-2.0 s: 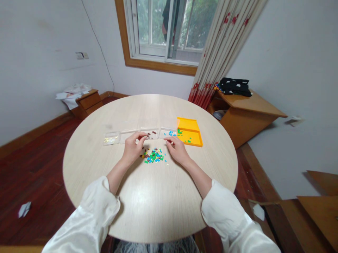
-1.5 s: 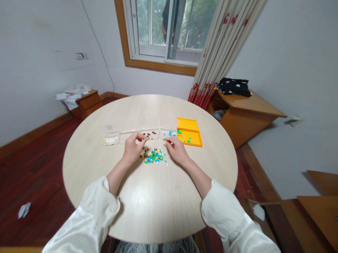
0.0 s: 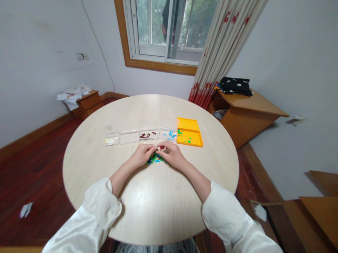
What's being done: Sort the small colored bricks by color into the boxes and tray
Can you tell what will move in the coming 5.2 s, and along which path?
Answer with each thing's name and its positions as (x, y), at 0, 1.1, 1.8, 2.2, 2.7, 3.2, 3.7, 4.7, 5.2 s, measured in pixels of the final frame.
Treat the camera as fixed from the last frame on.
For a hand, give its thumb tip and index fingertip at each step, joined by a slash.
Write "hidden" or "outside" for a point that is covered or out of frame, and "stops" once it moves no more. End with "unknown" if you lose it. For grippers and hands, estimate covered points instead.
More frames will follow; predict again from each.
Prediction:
small green brick: hidden (157, 149) (157, 148) (160, 146) (160, 145) (162, 144) (168, 140) (195, 141) (195, 142)
left hand: (157, 148)/(154, 156) (157, 147)/(153, 156) (156, 146)/(153, 154) (150, 140)/(149, 148) (150, 140)/(149, 149) (151, 140)/(149, 149) (151, 141)/(149, 150) (154, 145)/(150, 154) (154, 145)/(150, 154)
right hand: (157, 151)/(156, 148) (157, 151)/(156, 151) (158, 149)/(157, 150) (160, 147)/(159, 148) (161, 146)/(160, 147) (163, 145)/(162, 147) (169, 142)/(168, 144) (197, 136)/(197, 137) (198, 137)/(198, 138)

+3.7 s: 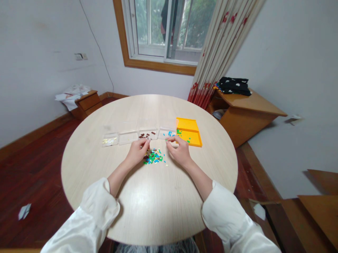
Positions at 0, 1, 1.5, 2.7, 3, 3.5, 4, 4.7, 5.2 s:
small green brick: (167, 140) (194, 141) (194, 141) hidden hidden hidden hidden hidden hidden
small blue brick: hidden hidden hidden hidden hidden hidden hidden (161, 149) (164, 143)
right hand: (168, 142)/(167, 144) (196, 136)/(196, 136) (198, 137)/(197, 138) (201, 134)/(199, 133) (195, 133)/(193, 133) (164, 152)/(160, 154) (163, 153)/(160, 155) (162, 150)/(161, 152) (165, 145)/(164, 144)

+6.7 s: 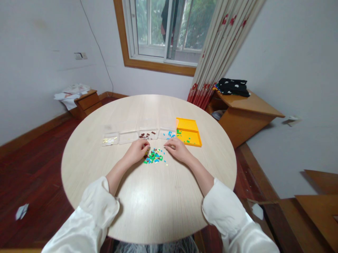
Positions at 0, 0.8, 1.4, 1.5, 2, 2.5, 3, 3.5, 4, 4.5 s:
small brown brick: hidden hidden hidden hidden hidden hidden hidden (145, 150) (145, 148) (142, 136)
left hand: (149, 146)/(150, 149) (142, 142)/(139, 148) (142, 152)/(144, 154) (142, 152)/(144, 154) (142, 152)/(143, 154) (145, 154)/(145, 155) (144, 152)/(145, 154) (143, 152)/(145, 153) (144, 150)/(147, 151) (146, 137)/(143, 143)
right hand: (167, 146)/(164, 147) (159, 152)/(160, 153) (159, 152)/(155, 151) (159, 152)/(155, 151) (160, 152)/(157, 152) (160, 152)/(158, 152) (159, 152)/(158, 152) (160, 152)/(159, 153) stops

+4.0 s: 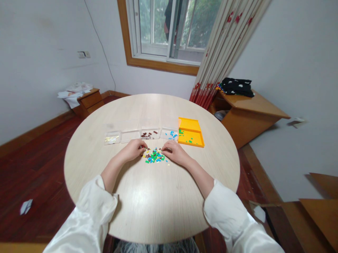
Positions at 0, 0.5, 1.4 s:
small brown brick: (146, 148) (144, 135) (146, 136)
left hand: (145, 149)/(148, 150) (148, 136)/(145, 142) (148, 139)/(147, 136)

